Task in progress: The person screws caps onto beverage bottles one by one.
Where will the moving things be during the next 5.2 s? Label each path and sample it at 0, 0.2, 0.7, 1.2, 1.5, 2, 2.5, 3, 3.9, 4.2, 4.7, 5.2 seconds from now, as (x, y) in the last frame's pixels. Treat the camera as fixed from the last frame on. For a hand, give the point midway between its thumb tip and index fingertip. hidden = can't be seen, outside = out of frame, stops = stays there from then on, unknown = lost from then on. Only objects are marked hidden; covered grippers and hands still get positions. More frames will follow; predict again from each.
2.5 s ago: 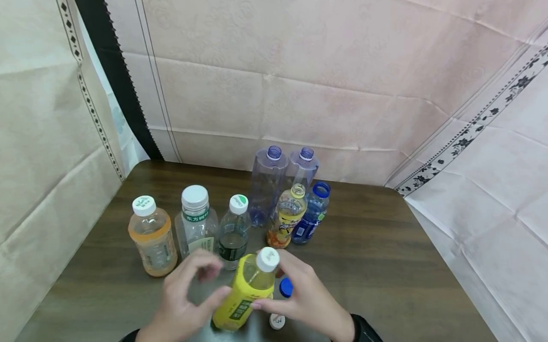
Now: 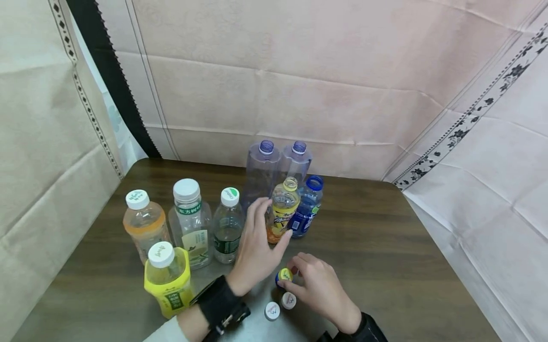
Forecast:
iced tea bottle with yellow-orange label: (283, 209) (283, 207) (284, 204) (285, 222) (276, 256) (260, 279) stops
yellow bottle cap: (285, 276) (290, 274) (297, 272) (318, 246) (323, 240) (288, 264) (287, 265) (287, 265) (282, 267) stops
left hand: (279, 216) (284, 203) (287, 197) (287, 214) (283, 246) (270, 272) stops
right hand: (283, 278) (287, 277) (293, 274) (313, 247) (319, 241) (288, 265) (284, 266) stops

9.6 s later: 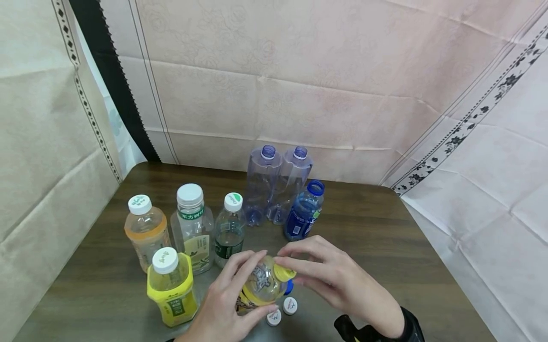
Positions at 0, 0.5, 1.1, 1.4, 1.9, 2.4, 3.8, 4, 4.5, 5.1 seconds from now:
iced tea bottle with yellow-orange label: (260, 284) (260, 285) (259, 282) (258, 282) (257, 285) (240, 276) (216, 282) stops
yellow bottle cap: (286, 272) (287, 270) (283, 267) (282, 264) (274, 262) (253, 247) (218, 258) stops
blue bottle with dark blue label: (305, 213) (305, 213) (305, 213) (305, 213) (305, 213) (305, 213) (304, 212) (303, 212) (308, 249) (281, 306)
left hand: (271, 278) (272, 281) (269, 279) (268, 277) (264, 277) outside outside outside (284, 303) (282, 297)
right hand: (284, 270) (282, 271) (276, 267) (272, 269) (265, 276) (245, 263) (312, 201) (308, 203) (309, 243) (297, 285)

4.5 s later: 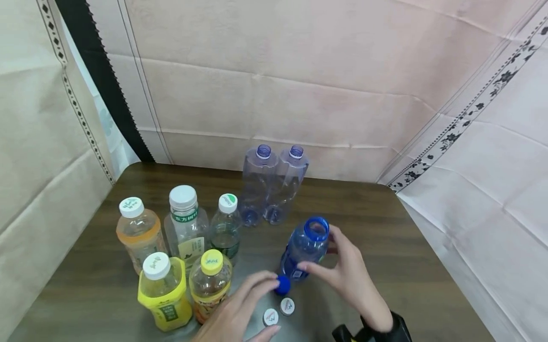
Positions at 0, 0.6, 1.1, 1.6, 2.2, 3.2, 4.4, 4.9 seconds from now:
blue bottle with dark blue label: (304, 250) (277, 310) (266, 320) (264, 318) (270, 313) (275, 317) stops
blue bottle cap: (283, 284) (282, 283) (281, 282) (281, 282) (301, 260) (303, 293) (300, 293) (299, 294)
left hand: (280, 306) (279, 300) (264, 312) (262, 310) (267, 309) (274, 311) stops
right hand: (305, 244) (293, 288) (276, 278) (272, 284) (296, 262) (299, 294) (304, 284) (298, 296)

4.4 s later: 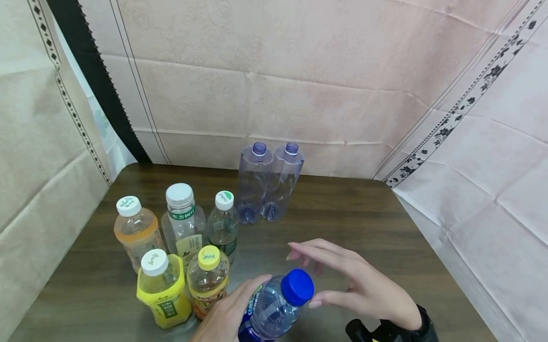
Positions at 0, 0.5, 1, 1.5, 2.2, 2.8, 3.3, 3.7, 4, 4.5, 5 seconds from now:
blue bottle with dark blue label: (272, 310) (271, 310) (271, 310) (271, 314) (267, 305) (270, 307) (274, 325) (271, 314) (270, 305) (274, 306) (279, 284)
blue bottle cap: (297, 287) (295, 287) (295, 287) (293, 291) (288, 279) (291, 282) (298, 308) (291, 292) (292, 280) (297, 283) (300, 252)
left hand: (273, 305) (273, 303) (272, 305) (270, 308) (273, 300) (274, 301) (265, 314) (269, 305) (275, 301) (279, 298) (270, 290)
right hand: (300, 277) (294, 289) (291, 283) (289, 289) (281, 276) (288, 278) (287, 306) (284, 289) (284, 276) (288, 280) (289, 270)

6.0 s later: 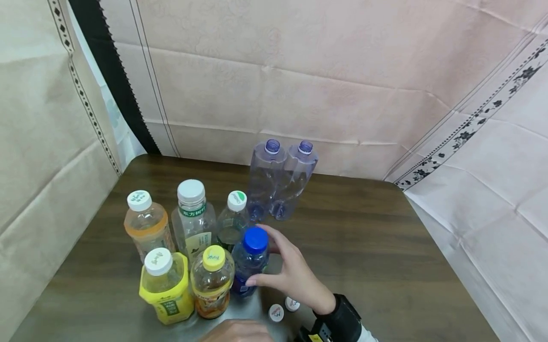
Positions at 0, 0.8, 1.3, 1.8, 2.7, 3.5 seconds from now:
small white bottle cap: (293, 304) (293, 297) (325, 278) (336, 280) (342, 279) (355, 270)
clear purple bottle: (295, 180) (295, 180) (295, 180) (295, 180) (299, 173) (321, 185)
left hand: outside outside (319, 254) (308, 184) (300, 167) (320, 181)
right hand: (253, 250) (286, 301) (317, 279) (326, 280) (333, 280) (346, 269)

